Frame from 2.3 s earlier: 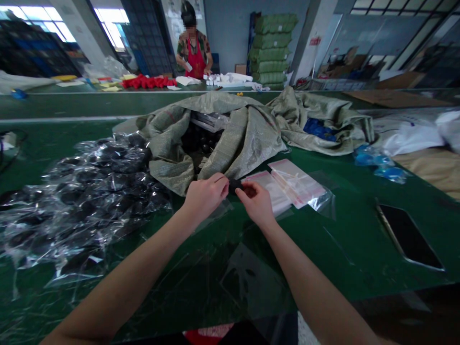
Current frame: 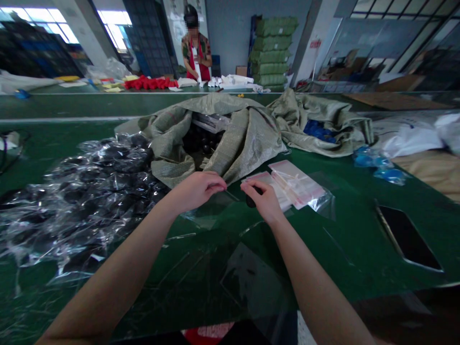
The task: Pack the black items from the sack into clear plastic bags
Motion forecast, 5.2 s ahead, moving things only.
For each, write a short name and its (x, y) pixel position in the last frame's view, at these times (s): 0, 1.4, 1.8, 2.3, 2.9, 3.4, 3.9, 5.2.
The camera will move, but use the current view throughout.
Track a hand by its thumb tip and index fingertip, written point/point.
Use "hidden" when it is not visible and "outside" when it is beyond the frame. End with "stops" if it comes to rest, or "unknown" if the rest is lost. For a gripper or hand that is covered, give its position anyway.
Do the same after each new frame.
black oval item: (253, 196) (249, 204) (252, 206) (249, 203) (252, 201) (253, 203) (247, 187) (236, 193)
clear plastic bag: (220, 198) (230, 184) (232, 188) (230, 178) (234, 182) (232, 182) (229, 187) (221, 178)
left hand: (223, 187)/(226, 192) (223, 180)/(222, 183) (223, 181)/(222, 183) (218, 179)/(218, 177) (227, 184)/(222, 191) (221, 186)/(217, 194) (228, 193)/(225, 194) (225, 182)/(221, 190)
right hand: (242, 186)/(242, 192) (238, 197)/(238, 199) (243, 196)/(243, 200) (240, 194)/(241, 200) (245, 192)/(244, 202) (241, 193)/(244, 204) (247, 196)/(247, 178) (235, 200)/(237, 188)

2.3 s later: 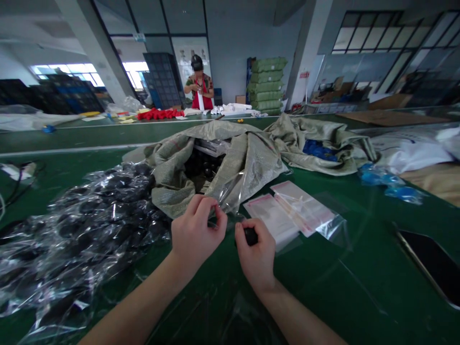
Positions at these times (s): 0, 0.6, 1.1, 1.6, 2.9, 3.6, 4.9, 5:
black oval item: (250, 236) (254, 234) (254, 236) (247, 218) (236, 222) (241, 217) (243, 207) (243, 207)
clear plastic bag: (229, 208) (233, 211) (231, 212) (229, 215) (220, 206) (219, 202) (228, 205) (228, 204)
left hand: (216, 210)/(216, 208) (225, 215)/(221, 221) (218, 218)/(215, 227) (228, 222)/(225, 223) (224, 210)/(220, 218) (233, 218)/(227, 221) (231, 217)/(224, 218) (231, 217)/(221, 218)
right hand: (240, 225)/(241, 232) (245, 223)/(244, 234) (241, 224)/(245, 237) (247, 228)/(246, 207) (236, 230)/(237, 217) (239, 224)/(244, 215) (244, 216)/(255, 213) (244, 216)/(255, 213)

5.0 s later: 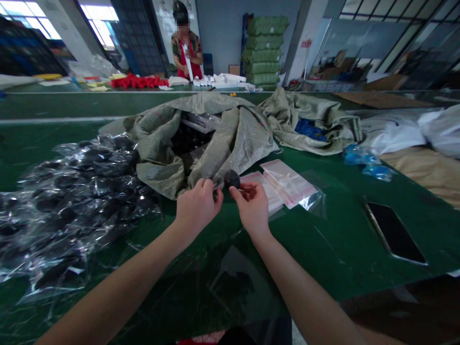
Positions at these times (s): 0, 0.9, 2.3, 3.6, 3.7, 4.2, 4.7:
black oval item: (232, 180) (229, 180) (232, 186) (225, 190) (224, 189) (228, 190) (215, 194)
clear plastic bag: (217, 178) (224, 180) (223, 186) (223, 190) (222, 188) (227, 187) (214, 190)
left hand: (220, 190)/(210, 191) (221, 192)/(220, 200) (233, 213)/(230, 221) (215, 185)/(215, 188) (215, 186)/(215, 188) (216, 183)/(215, 186) (203, 183)/(205, 186)
right hand: (232, 188)/(243, 186) (236, 184)/(248, 187) (231, 193)/(244, 182) (224, 197)/(239, 180) (225, 195)/(238, 181) (235, 174)/(236, 168) (218, 173)/(213, 168)

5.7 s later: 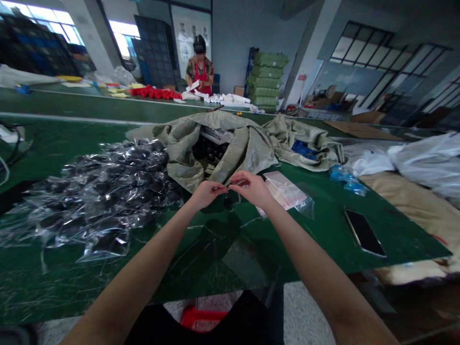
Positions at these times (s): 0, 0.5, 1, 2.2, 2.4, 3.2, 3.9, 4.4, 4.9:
black oval item: (231, 200) (228, 203) (231, 197) (235, 203) (235, 202) (241, 204) (241, 202) (242, 202) (239, 198)
clear plastic bag: (230, 197) (230, 199) (229, 192) (234, 200) (234, 200) (240, 202) (239, 200) (240, 200) (238, 196)
left hand: (227, 191)/(229, 192) (225, 190)/(225, 193) (223, 187)/(223, 188) (227, 189)/(227, 192) (227, 190)/(227, 193) (250, 187)/(249, 185) (245, 184)/(245, 183) (249, 188)/(248, 187) (235, 167)/(235, 168)
right hand: (232, 185)/(233, 180) (233, 206)/(234, 207) (238, 198)/(238, 201) (246, 193)/(248, 196) (245, 191)/(245, 191) (250, 189)/(245, 188) stops

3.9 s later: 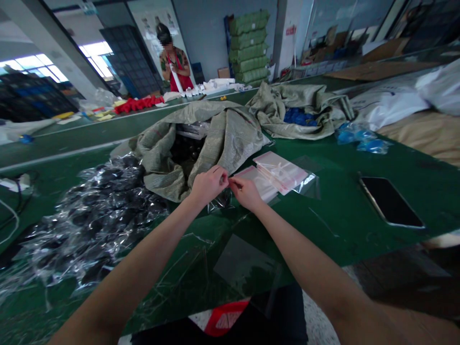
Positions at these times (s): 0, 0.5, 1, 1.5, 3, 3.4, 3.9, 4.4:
thin adhesive backing strip: hidden hidden (213, 174) (194, 194) hidden hidden hidden hidden
left hand: (224, 178)/(225, 177) (228, 182)/(229, 180) (205, 163)/(207, 164) (193, 184)/(192, 188) (205, 195)/(207, 192) (203, 190)/(205, 198) (206, 196)/(205, 200) (210, 202)/(210, 207)

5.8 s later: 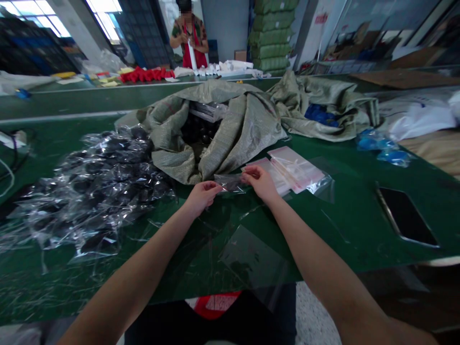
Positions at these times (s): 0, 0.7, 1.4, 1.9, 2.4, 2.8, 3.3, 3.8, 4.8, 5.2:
black oval item: (231, 182) (229, 178) (228, 179) (138, 133) hidden hidden hidden hidden hidden hidden
clear plastic bag: (229, 183) (227, 179) (225, 178) (134, 133) hidden hidden hidden hidden hidden hidden
black oval item: hidden hidden hidden hidden hidden (196, 153) (220, 183) (221, 180) (207, 174) (228, 181)
clear plastic bag: hidden hidden hidden (264, 176) (264, 176) (264, 176) (263, 176) (259, 179) (226, 172) (240, 181)
left hand: (226, 187)/(219, 190) (224, 185)/(217, 188) (226, 184)/(219, 187) (144, 138)/(147, 146) (193, 148)/(195, 147) (195, 160)/(194, 157) (224, 190)/(227, 178) (231, 184)/(229, 174) (223, 159)/(220, 160) (241, 178)/(241, 171)
right hand: (243, 175)/(246, 171) (240, 177)/(241, 177) (235, 179)/(236, 177) (239, 174)/(238, 175) (255, 177)/(260, 176) (260, 176)/(261, 178) (264, 178)/(262, 178) (265, 165)/(267, 168) (254, 164)/(257, 169) (245, 168)/(239, 169)

